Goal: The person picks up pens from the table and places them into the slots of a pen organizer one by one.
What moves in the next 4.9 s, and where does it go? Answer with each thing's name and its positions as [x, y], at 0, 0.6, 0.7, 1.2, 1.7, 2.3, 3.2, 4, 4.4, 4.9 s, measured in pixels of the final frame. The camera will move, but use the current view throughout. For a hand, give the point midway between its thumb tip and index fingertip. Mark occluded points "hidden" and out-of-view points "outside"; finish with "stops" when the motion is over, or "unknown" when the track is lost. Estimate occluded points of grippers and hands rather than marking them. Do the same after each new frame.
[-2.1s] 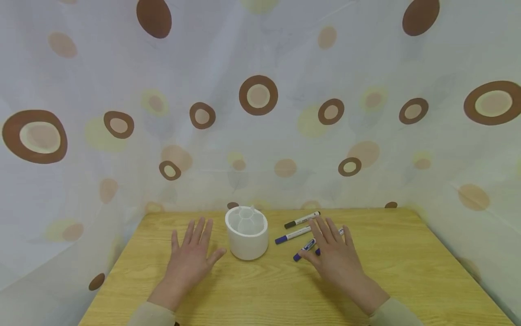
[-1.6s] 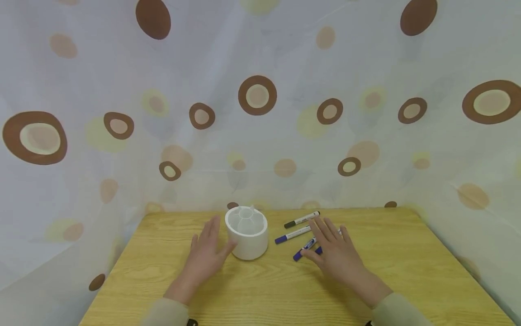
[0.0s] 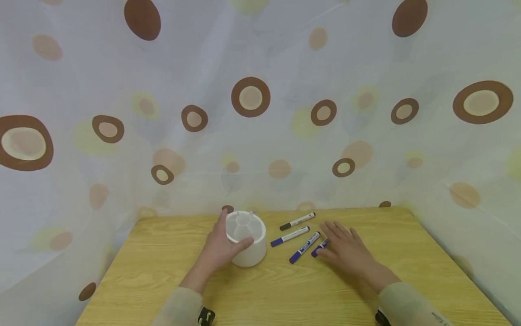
white round pen organizer: hidden [249, 244] [249, 246] [249, 249] [248, 254] stops
blue-capped white marker: [323, 245] [323, 245] [323, 245] [323, 245] [323, 245] [323, 245] [328, 244] [332, 247] [328, 238] [313, 228]

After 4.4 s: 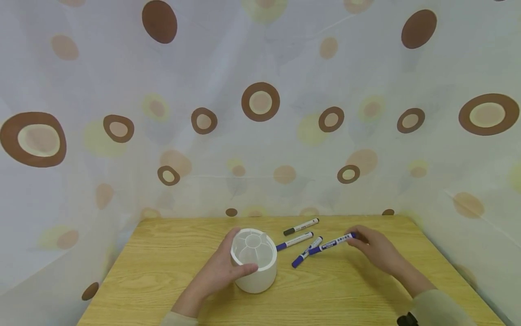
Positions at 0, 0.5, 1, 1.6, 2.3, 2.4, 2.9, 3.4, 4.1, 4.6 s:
blue-capped white marker: [333, 244] [319, 233] [301, 223] [281, 212] [271, 217] [271, 217] [266, 224] [255, 231] stops
right hand: [348, 235] [332, 220] [315, 211] [296, 200] [282, 203] [280, 205] [274, 212] [277, 211] [300, 215] [315, 221]

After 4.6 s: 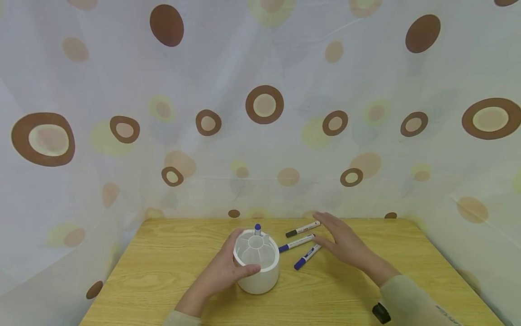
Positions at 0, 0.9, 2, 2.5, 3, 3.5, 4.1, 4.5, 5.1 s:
blue-capped white marker: [309, 254] [309, 254] [309, 254] [309, 256] [310, 259] [310, 257] [311, 253] [310, 253] [309, 238]
right hand: [317, 223] [323, 231] [325, 240] [325, 245] [329, 249] [331, 247] [330, 240] [329, 237] [329, 225]

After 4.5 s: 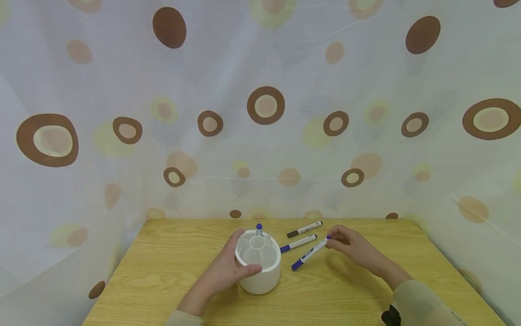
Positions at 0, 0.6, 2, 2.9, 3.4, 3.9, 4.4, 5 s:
blue-capped white marker: [312, 253] [311, 237] [283, 236] [262, 228] stops
right hand: [330, 237] [330, 225] [301, 223] [287, 227] [294, 225] [304, 226] [309, 230] [311, 232]

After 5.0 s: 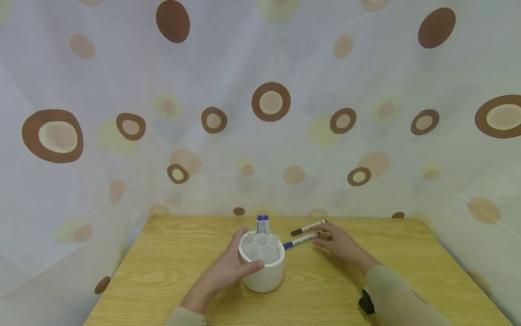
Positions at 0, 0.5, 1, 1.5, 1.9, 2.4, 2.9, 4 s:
blue-capped white marker: [302, 240] [299, 238] [298, 239] [299, 238] [303, 236] [308, 233] stops
right hand: [316, 231] [315, 234] [318, 240] [320, 238] [324, 233] [328, 228] [329, 223] [328, 219]

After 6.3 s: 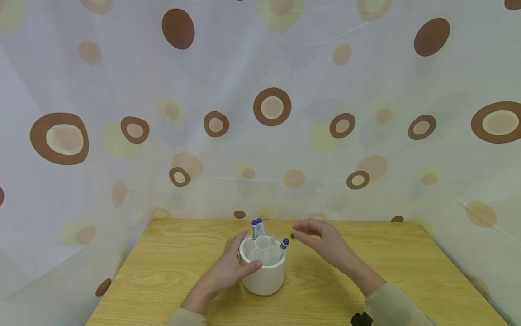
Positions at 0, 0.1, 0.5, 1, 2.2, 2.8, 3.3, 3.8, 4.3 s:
black-capped white marker: [293, 235] [293, 235] [293, 235] [293, 235] [293, 235] [312, 225] [310, 225] [313, 229] [316, 232]
right hand: [298, 229] [299, 229] [305, 229] [311, 227] [318, 221] [319, 223] [318, 226] [323, 230] [334, 234]

